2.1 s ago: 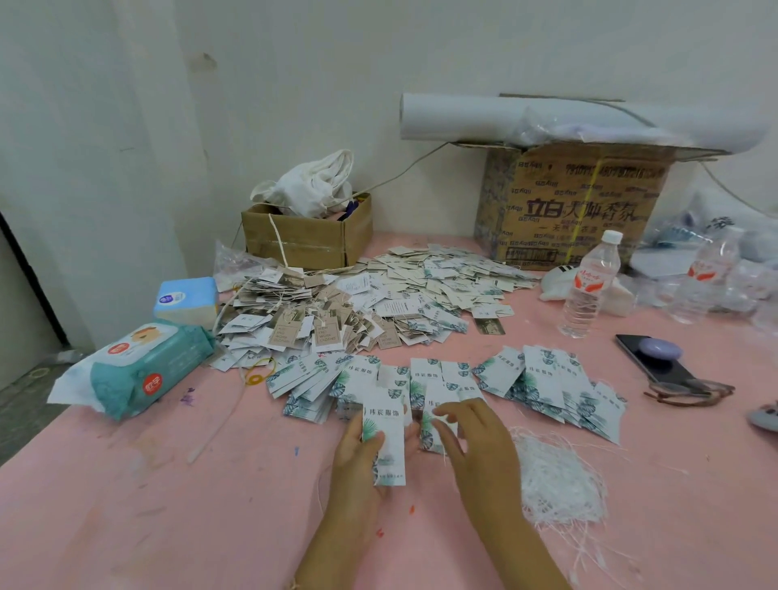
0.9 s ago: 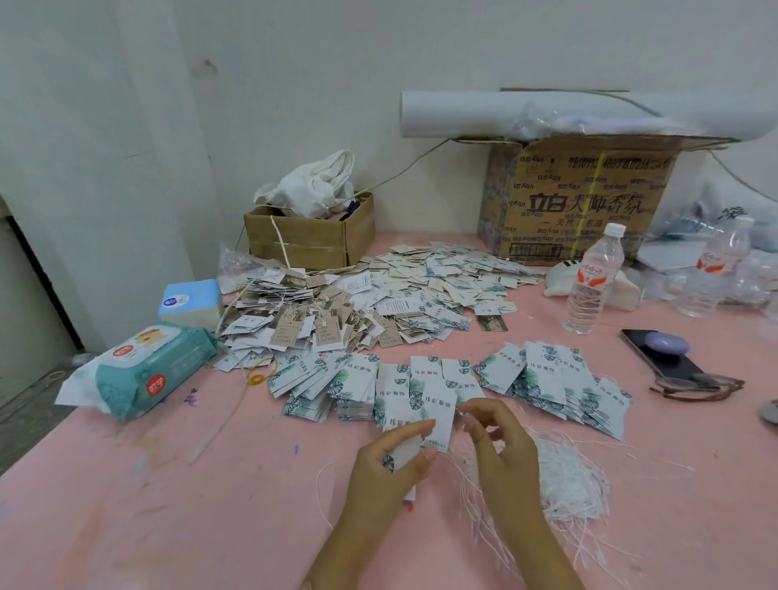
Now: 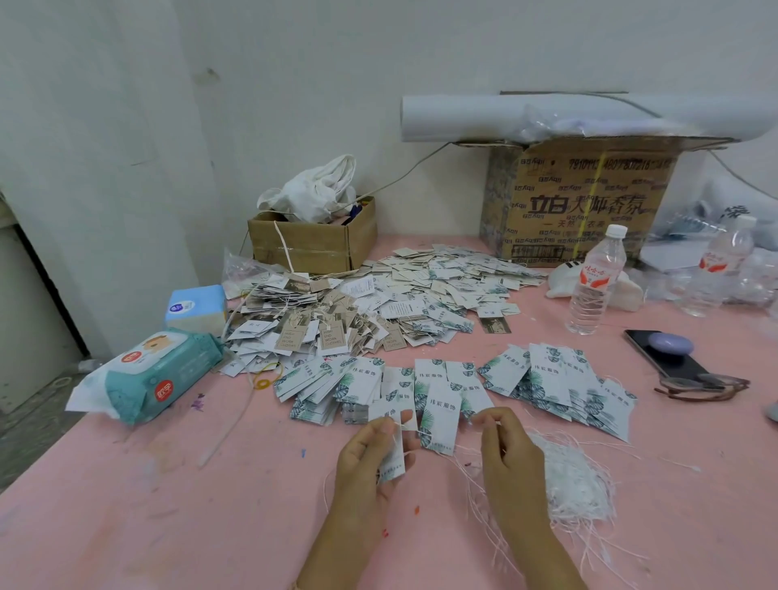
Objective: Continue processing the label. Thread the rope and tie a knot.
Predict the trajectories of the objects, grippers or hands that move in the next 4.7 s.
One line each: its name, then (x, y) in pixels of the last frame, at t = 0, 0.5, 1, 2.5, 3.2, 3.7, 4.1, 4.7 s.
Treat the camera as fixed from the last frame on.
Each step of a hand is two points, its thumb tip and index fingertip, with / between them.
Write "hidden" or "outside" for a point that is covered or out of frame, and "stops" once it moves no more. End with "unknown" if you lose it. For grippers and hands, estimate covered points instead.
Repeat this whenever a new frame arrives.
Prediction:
white leaf-print hang tag set: (388, 440) (366, 444) (338, 440) (409, 453) (419, 463) (422, 459) (426, 465) (429, 463)
thin white tag string: (445, 440) (445, 456) (427, 463) (436, 445) (427, 447) (452, 427) (445, 431) (445, 424)
left hand: (391, 427)/(404, 421) (361, 421)/(377, 412) (332, 414)/(348, 404) (430, 445)/(433, 454) (425, 445)/(426, 459) (429, 458)/(411, 399) (433, 454)/(438, 425) (438, 453)/(445, 421)
right hand: (486, 418)/(470, 424) (513, 424)/(497, 422) (505, 439)/(489, 430) (439, 436)/(438, 437) (422, 455)/(424, 443) (452, 429)/(452, 428) (448, 435)/(447, 431) (451, 436)/(445, 428)

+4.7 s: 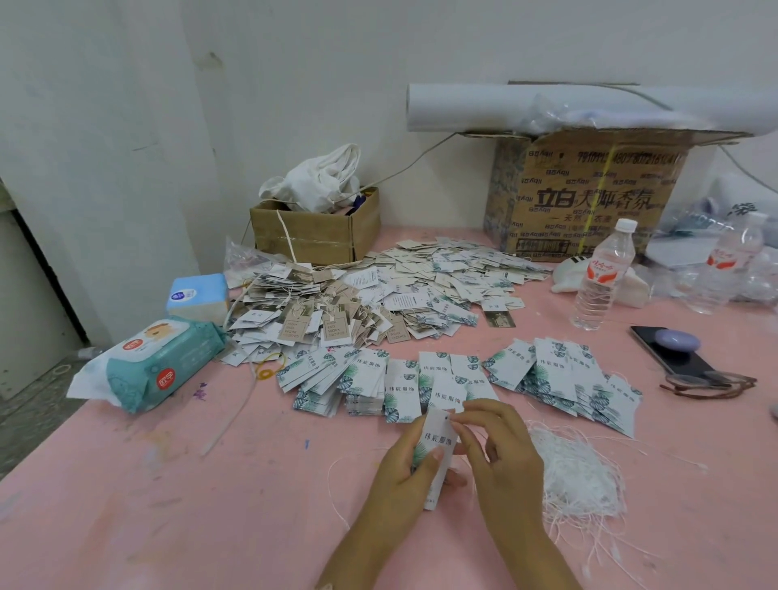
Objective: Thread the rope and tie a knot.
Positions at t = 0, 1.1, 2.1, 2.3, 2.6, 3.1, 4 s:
white leaf-print hang tag set: (435, 456) (440, 459) (430, 463) (434, 475) (426, 483) (414, 457) (443, 488)
thin white tag string: (451, 417) (452, 418) (452, 421) (459, 426) (454, 434) (456, 421) (427, 436)
left hand: (443, 447)/(451, 414) (451, 447)/(454, 405) (415, 418)/(433, 411) (426, 439)/(438, 425) (434, 446)/(440, 433) (380, 413)/(386, 412) (428, 432)/(429, 430)
right hand: (457, 430)/(452, 421) (452, 426)/(455, 425) (450, 426)/(445, 431) (442, 430)/(445, 433) (432, 437)/(441, 441) (476, 416)/(467, 410) (439, 431)/(435, 421)

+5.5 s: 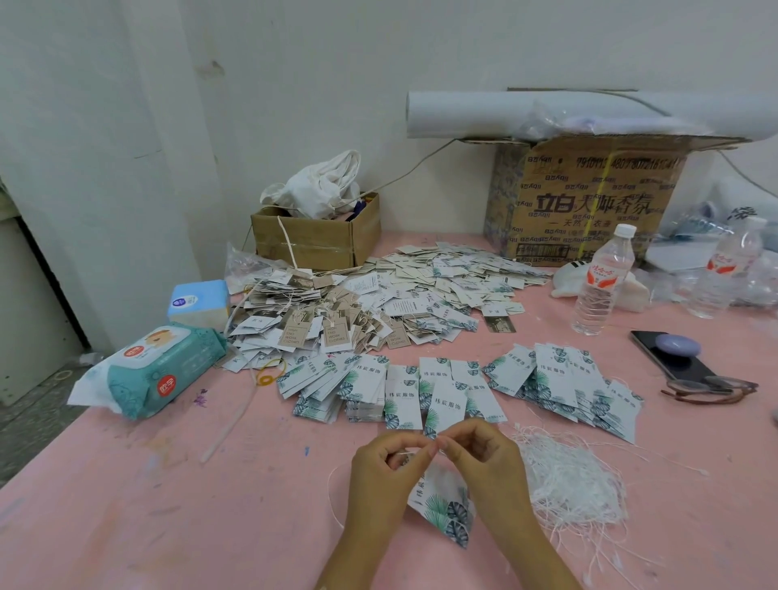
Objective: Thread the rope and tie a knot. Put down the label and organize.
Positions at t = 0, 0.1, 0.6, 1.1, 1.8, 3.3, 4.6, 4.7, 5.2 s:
white leaf-print hang tag set: (440, 500) (440, 500) (439, 498) (441, 501) (402, 457) (557, 374) stops
thin white tag string: (435, 443) (436, 443) (429, 443) (429, 446) (358, 420) hidden hidden hidden hidden
long white leaf-print hang tag: (446, 406) (446, 406) (446, 406) (446, 406) (446, 406) (446, 406) (390, 418) (369, 410) (367, 409)
left hand: (437, 443)/(437, 444) (437, 441)/(438, 443) (435, 444)/(433, 440) (432, 448)/(432, 451) (344, 408)/(363, 405) (389, 426)/(401, 420) (390, 420)/(402, 408) (373, 415)/(385, 402) (368, 418)/(375, 408)
right hand: (434, 442)/(439, 445) (435, 441)/(439, 443) (434, 441)/(434, 446) (432, 446)/(433, 451) (423, 465)/(411, 452) (548, 385)/(563, 376) (415, 451)/(409, 406) (415, 446)/(415, 399) (424, 447)/(419, 422)

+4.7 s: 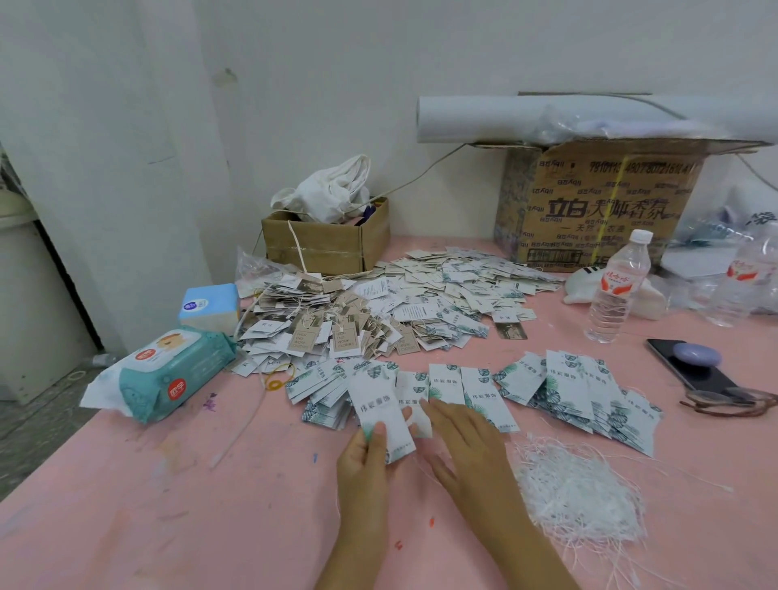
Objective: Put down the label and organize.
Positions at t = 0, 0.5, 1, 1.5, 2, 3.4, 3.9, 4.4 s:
long white leaf-print hang tag: (382, 421) (378, 421) (393, 430) (419, 465) (416, 465) (417, 470) (390, 461) (421, 470)
short white leaf-print hang tag: hidden (447, 425) (455, 407) (411, 417) (409, 422) (411, 418) (375, 411) (420, 431)
thin white tag string: hidden hidden hidden hidden hidden (459, 459) (440, 449) (444, 451)
left hand: (383, 423)/(395, 410) (377, 426)/(385, 415) (396, 444)/(389, 410) (403, 438)/(408, 412) (401, 450)/(410, 416) (428, 446)/(430, 442) (389, 431)/(397, 423) (442, 458)/(445, 449)
right hand: (425, 455)/(425, 407) (434, 456)/(429, 431) (480, 422)/(479, 412) (425, 451)/(420, 433) (463, 461)/(479, 452) (482, 443)/(489, 480) (499, 447)/(506, 482) (432, 460)/(434, 444)

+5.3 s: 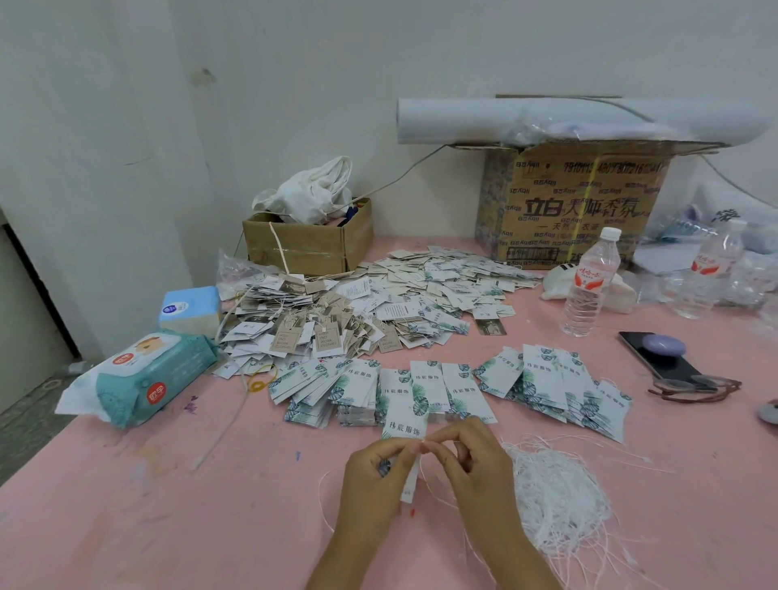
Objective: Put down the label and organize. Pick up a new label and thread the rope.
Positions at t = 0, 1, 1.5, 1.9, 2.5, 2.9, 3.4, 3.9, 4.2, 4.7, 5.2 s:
long white leaf-print hang tag: (405, 468) (407, 475) (416, 475) (425, 461) (418, 450) (431, 452) (434, 476) (434, 475) (427, 477) (432, 513) (429, 509)
short white leaf-print hang tag: (405, 426) (410, 439) (421, 447) (429, 448) (420, 436) (433, 443) (434, 447) (437, 451) (436, 450) (430, 475) (422, 473)
thin white tag string: (424, 448) (441, 429) (442, 432) (448, 427) (438, 427) (449, 424) (446, 425) (451, 428) (454, 424) (442, 442) (427, 440)
left hand: (418, 443)/(433, 442) (417, 447)/(411, 411) (426, 453)/(437, 428) (432, 458)/(436, 419) (422, 448)/(428, 415) (436, 457)/(440, 416) (442, 455)/(444, 417) (445, 458)/(448, 418) (417, 425)/(435, 416) (424, 465)/(435, 450) (404, 448)/(411, 446)
right hand: (428, 441)/(427, 442) (440, 438)/(440, 434) (441, 437)/(441, 436) (448, 435)/(451, 434) (435, 435)/(440, 432) (447, 427)/(450, 430) (443, 431)/(446, 429) (447, 428)/(442, 432) (450, 424)/(440, 428) (427, 445)/(432, 445) (436, 435)/(435, 434)

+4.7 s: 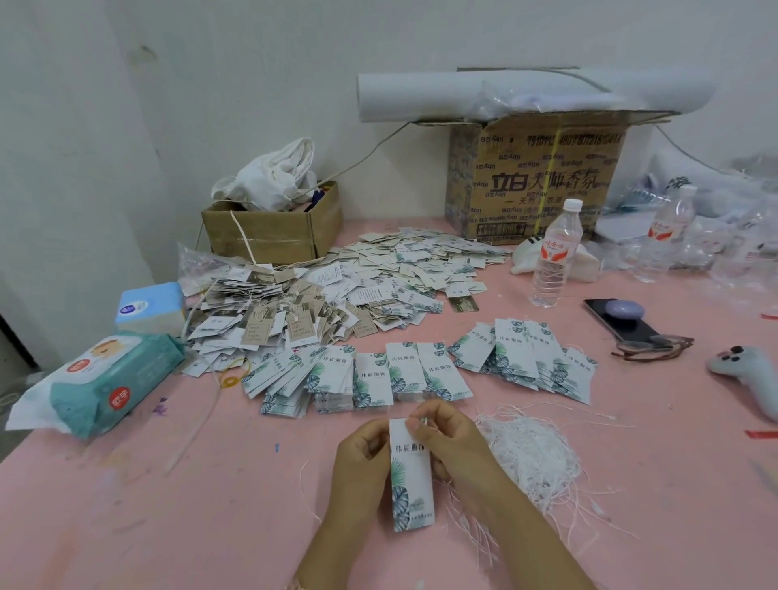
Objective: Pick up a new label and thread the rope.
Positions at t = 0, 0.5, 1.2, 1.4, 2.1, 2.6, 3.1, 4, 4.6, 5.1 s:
long white leaf-print hang tag: (413, 489) (410, 485) (379, 488) (396, 509) (402, 510) (404, 512) (405, 512) (406, 511) (373, 467) (378, 439)
short white leaf-print hang tag: (410, 453) (402, 452) (393, 451) (402, 463) (407, 465) (413, 467) (415, 466) (415, 470) (389, 439) (369, 429)
thin white tag string: (419, 420) (405, 420) (402, 417) (407, 424) (406, 428) (405, 431) (406, 430) (393, 436) (350, 408) (317, 409)
left hand: (404, 444)/(413, 428) (383, 430)/(389, 427) (343, 417)/(349, 423) (378, 423)/(385, 425) (399, 428)/(400, 420) (404, 430)/(404, 422) (404, 429)/(404, 422) (408, 435)/(400, 436) (343, 400)/(359, 408) (299, 401)/(319, 383)
right hand: (405, 425)/(410, 424) (413, 414)/(413, 413) (438, 405)/(429, 393) (424, 414)/(430, 406) (409, 420)/(414, 417) (402, 426)/(407, 428) (406, 423)/(409, 426) (400, 429)/(404, 435) (378, 453)/(381, 417) (394, 442)/(396, 448)

